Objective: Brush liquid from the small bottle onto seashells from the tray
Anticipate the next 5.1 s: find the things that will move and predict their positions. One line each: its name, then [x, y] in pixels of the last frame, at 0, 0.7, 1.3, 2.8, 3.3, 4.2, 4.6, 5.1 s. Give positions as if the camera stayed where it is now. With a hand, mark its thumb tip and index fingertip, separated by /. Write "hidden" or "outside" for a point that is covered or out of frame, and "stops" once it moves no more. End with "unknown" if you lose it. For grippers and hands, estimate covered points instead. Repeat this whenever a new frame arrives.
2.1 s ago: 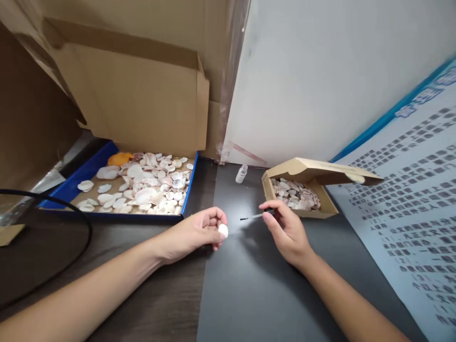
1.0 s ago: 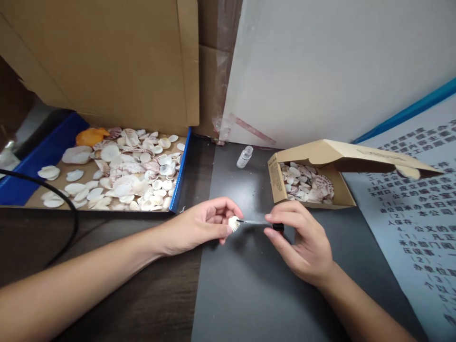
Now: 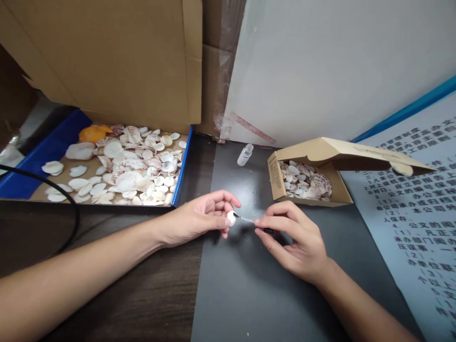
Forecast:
black-capped applicator brush: [256, 222] [257, 221] [258, 221] [253, 226] [253, 230] [260, 230] [262, 231] [258, 225]
left hand: [238, 219]/[239, 208] [238, 222]/[235, 214] [237, 223]/[234, 215] stops
right hand: [261, 227]/[255, 224] [265, 225]/[255, 217] [268, 223]/[256, 219] [259, 231]/[248, 226] [256, 238]/[256, 239] [255, 232]/[264, 242] [261, 225]/[267, 239] [258, 226]/[260, 237]

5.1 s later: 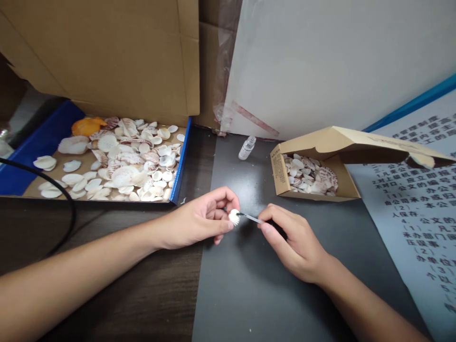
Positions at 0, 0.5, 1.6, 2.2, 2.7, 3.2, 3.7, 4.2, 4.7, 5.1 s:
right hand: [261, 224]/[263, 235] [255, 235]/[249, 226] [268, 223]/[262, 223] [259, 231]/[261, 229] [263, 227]/[263, 222] [260, 226]/[258, 224] [263, 226]/[257, 227] [261, 230]/[258, 228] [261, 228]/[257, 227] [264, 229]/[261, 232]

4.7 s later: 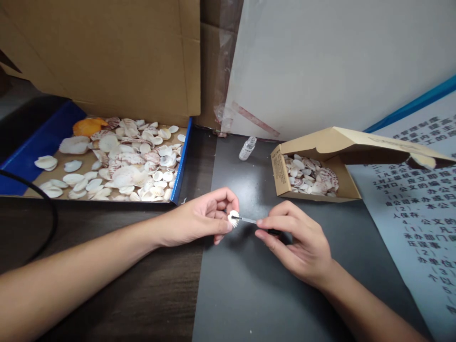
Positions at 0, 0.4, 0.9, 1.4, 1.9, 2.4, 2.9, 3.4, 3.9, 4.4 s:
black-capped applicator brush: [256, 223] [260, 225] [264, 226] [260, 223] [261, 226] [259, 228] [263, 225] [263, 218] [265, 228] [259, 230]
right hand: [262, 229]/[257, 227] [264, 229]/[262, 233] [267, 231]/[267, 232] [263, 229]/[262, 231] [265, 240]/[262, 237] [263, 241]/[258, 237] [262, 230]/[256, 228] [264, 229]/[256, 220] [265, 234]/[258, 227] [269, 241]/[257, 237]

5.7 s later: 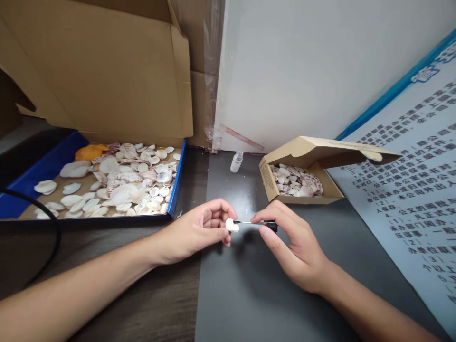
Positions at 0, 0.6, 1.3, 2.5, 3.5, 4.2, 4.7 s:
left hand: [239, 231]/[234, 223] [237, 234]/[228, 222] [238, 233]/[226, 221] [240, 235]/[227, 224] [239, 237]/[229, 224] [236, 233]/[229, 222] [236, 240]/[226, 226]
right hand: [262, 230]/[253, 227] [264, 231]/[248, 226] [258, 234]/[260, 226] [265, 225]/[263, 219] [262, 228]/[263, 220] [256, 234]/[258, 228] [260, 230]/[261, 224]

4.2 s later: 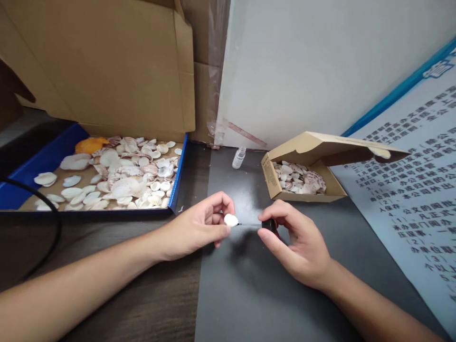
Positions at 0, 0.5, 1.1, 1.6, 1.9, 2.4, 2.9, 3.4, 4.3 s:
right hand: [259, 230]/[260, 224] [262, 226]/[264, 220] [262, 226]/[266, 221] [264, 225]/[263, 220] [264, 227]/[264, 222] [265, 227]/[263, 222] [262, 227]/[262, 220] [260, 229]/[260, 222] [269, 225]/[264, 218]

